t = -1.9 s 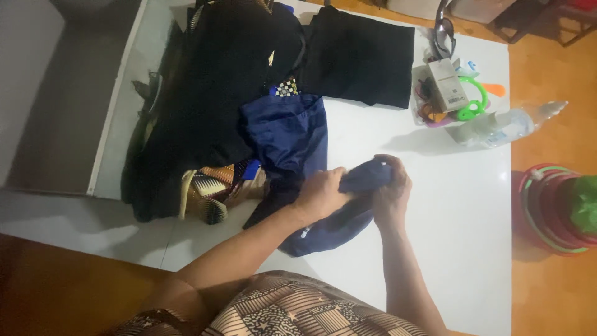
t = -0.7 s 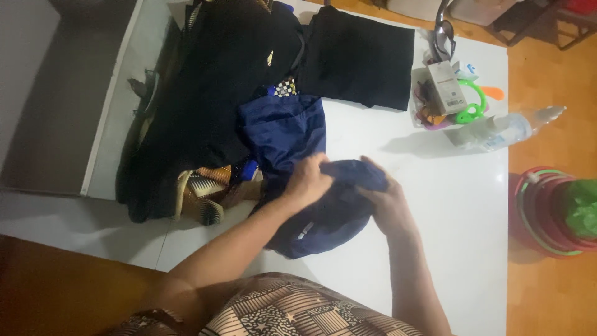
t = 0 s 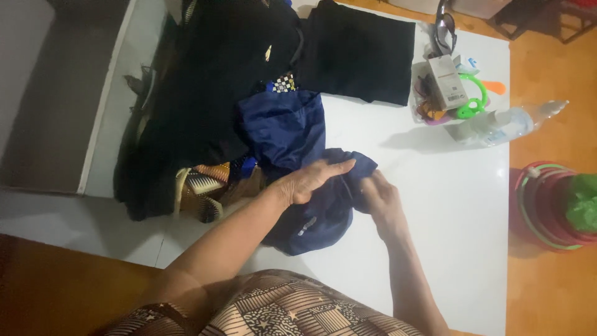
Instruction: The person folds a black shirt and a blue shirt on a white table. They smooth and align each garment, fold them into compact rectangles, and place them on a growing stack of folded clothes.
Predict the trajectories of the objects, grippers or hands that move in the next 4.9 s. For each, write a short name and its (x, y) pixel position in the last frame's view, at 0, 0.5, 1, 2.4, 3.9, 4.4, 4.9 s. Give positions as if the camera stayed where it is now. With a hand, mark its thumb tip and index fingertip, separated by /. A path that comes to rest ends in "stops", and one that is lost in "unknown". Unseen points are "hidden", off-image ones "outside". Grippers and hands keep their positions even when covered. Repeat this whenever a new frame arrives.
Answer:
navy blue shirt: (312, 177) (316, 184) (318, 185) (324, 163) (322, 164) (328, 173) (328, 169)
left hand: (351, 165)/(350, 171) (307, 173)/(310, 163) (318, 180)/(321, 170) (373, 189)/(387, 178) (358, 192)/(359, 175) (351, 178)/(355, 170) (360, 162)/(370, 175)
right hand: (368, 176)/(359, 171) (457, 181)/(455, 174) (382, 193)/(414, 171) (378, 195)/(393, 167) (381, 191)/(384, 180) (374, 190)/(367, 168) (405, 179)/(390, 175)

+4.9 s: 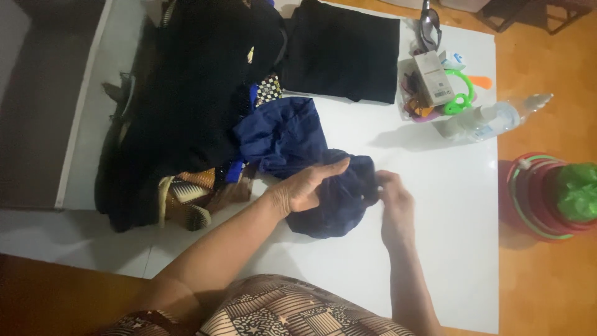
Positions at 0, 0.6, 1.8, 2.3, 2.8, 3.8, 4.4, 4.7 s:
navy blue shirt: (315, 170) (330, 170) (328, 178) (356, 182) stops
left hand: (347, 162)/(358, 174) (334, 158)/(321, 164) (331, 169)/(322, 172) (349, 161)/(342, 148) (351, 146)/(354, 147) (343, 164)/(326, 162) (344, 170)/(333, 161) (344, 152)/(338, 152)
right hand: (394, 177)/(378, 173) (441, 162)/(430, 165) (383, 177)/(379, 169) (410, 183)/(397, 168) (371, 191)/(369, 188) (392, 182)/(390, 169) (400, 173)/(390, 159) (377, 183)/(380, 165)

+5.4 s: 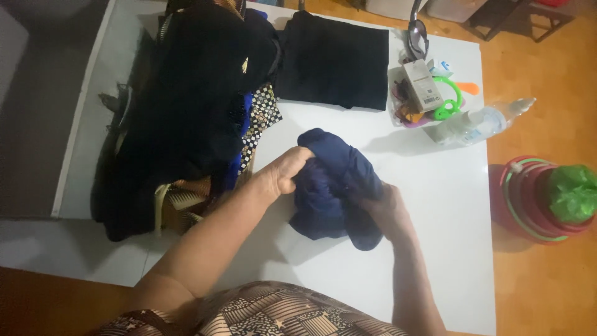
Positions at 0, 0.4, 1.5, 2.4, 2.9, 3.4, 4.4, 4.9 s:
navy blue shirt: (338, 189) (342, 199) (341, 187) (347, 246) stops
left hand: (328, 150)/(340, 156) (324, 191)/(310, 184) (326, 159)/(322, 160) (334, 160)/(328, 143) (330, 219)/(333, 201) (320, 177)/(321, 162) (345, 200)/(341, 179) (340, 182)/(343, 176)
right hand: (354, 197)/(357, 182) (396, 176)/(381, 171) (423, 173)/(419, 164) (462, 181)/(475, 175) (347, 192)/(345, 187) (357, 179)/(353, 173) (355, 190)/(356, 181) (362, 187)/(361, 174)

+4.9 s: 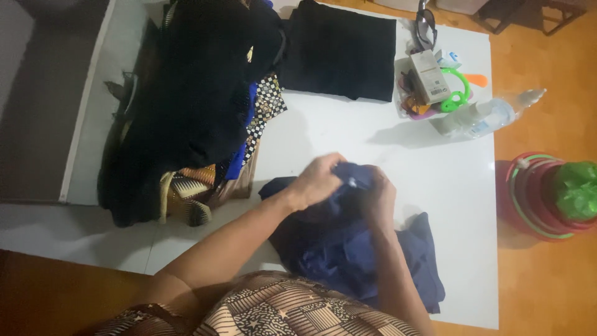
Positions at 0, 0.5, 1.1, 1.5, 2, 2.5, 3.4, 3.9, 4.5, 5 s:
navy blue shirt: (345, 241) (346, 240) (346, 239) (346, 237) (345, 239) (352, 215) (341, 204) (321, 199) (313, 205) (311, 218)
left hand: (344, 175)/(348, 169) (345, 177)/(348, 173) (351, 188)/(351, 175) (340, 170)/(346, 179) (346, 157)/(353, 164) (298, 160)/(294, 151) (302, 158)/(305, 154) (338, 165)/(335, 153) (339, 176)/(338, 167) (322, 180)/(332, 169)
right hand: (367, 181)/(365, 168) (366, 175)/(369, 172) (367, 176)/(366, 163) (364, 167)/(355, 155) (359, 176)/(354, 172) (489, 169)/(481, 168) (352, 209)/(371, 206) (307, 232)/(319, 232) (350, 172)/(347, 146) (353, 176)/(357, 174)

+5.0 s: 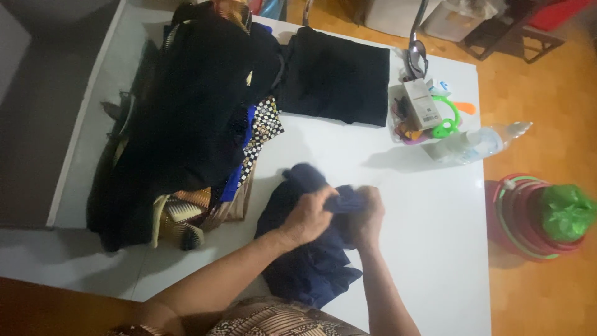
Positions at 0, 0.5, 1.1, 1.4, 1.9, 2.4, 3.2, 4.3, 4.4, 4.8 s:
navy blue shirt: (311, 241) (314, 248) (313, 250) (314, 249) (313, 249) (314, 242) (319, 224) (314, 213) stops
left hand: (322, 203)/(332, 192) (318, 199)/(327, 184) (329, 208)/(330, 199) (312, 191)/(312, 181) (319, 202)/(322, 193) (325, 181)/(338, 192) (306, 200)/(287, 185) (321, 192)/(314, 183) (324, 187)/(317, 175) (358, 241)/(348, 221)
right hand: (351, 198)/(355, 196) (341, 208)/(347, 195) (352, 203)/(356, 200) (347, 198)/(354, 190) (353, 206)/(349, 184) (359, 186)/(353, 182) (383, 185)/(392, 176) (345, 209)/(345, 201) (338, 206)/(334, 199) (336, 204)/(333, 194)

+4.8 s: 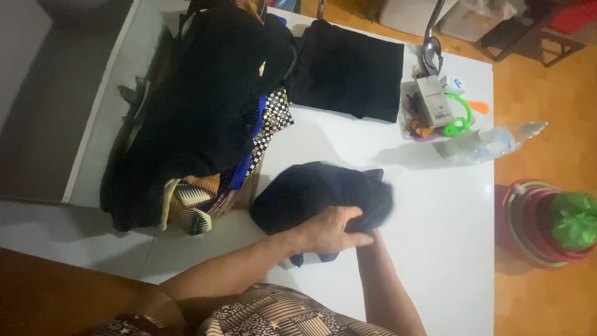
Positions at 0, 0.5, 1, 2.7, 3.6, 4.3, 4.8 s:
navy blue shirt: (322, 201) (341, 198) (345, 212) (399, 206) (371, 232) (375, 236) (380, 236)
left hand: (366, 233)/(356, 213) (362, 235)/(373, 218) (374, 255)/(378, 235) (284, 101)/(278, 99) (271, 203)/(266, 197) (327, 238)/(330, 235) (323, 206)/(320, 189)
right hand: (343, 197)/(341, 186) (349, 184)/(347, 169) (334, 184)/(333, 174) (581, 189)/(586, 185) (336, 217)/(336, 209) (372, 244)/(370, 228) (355, 254)/(361, 235)

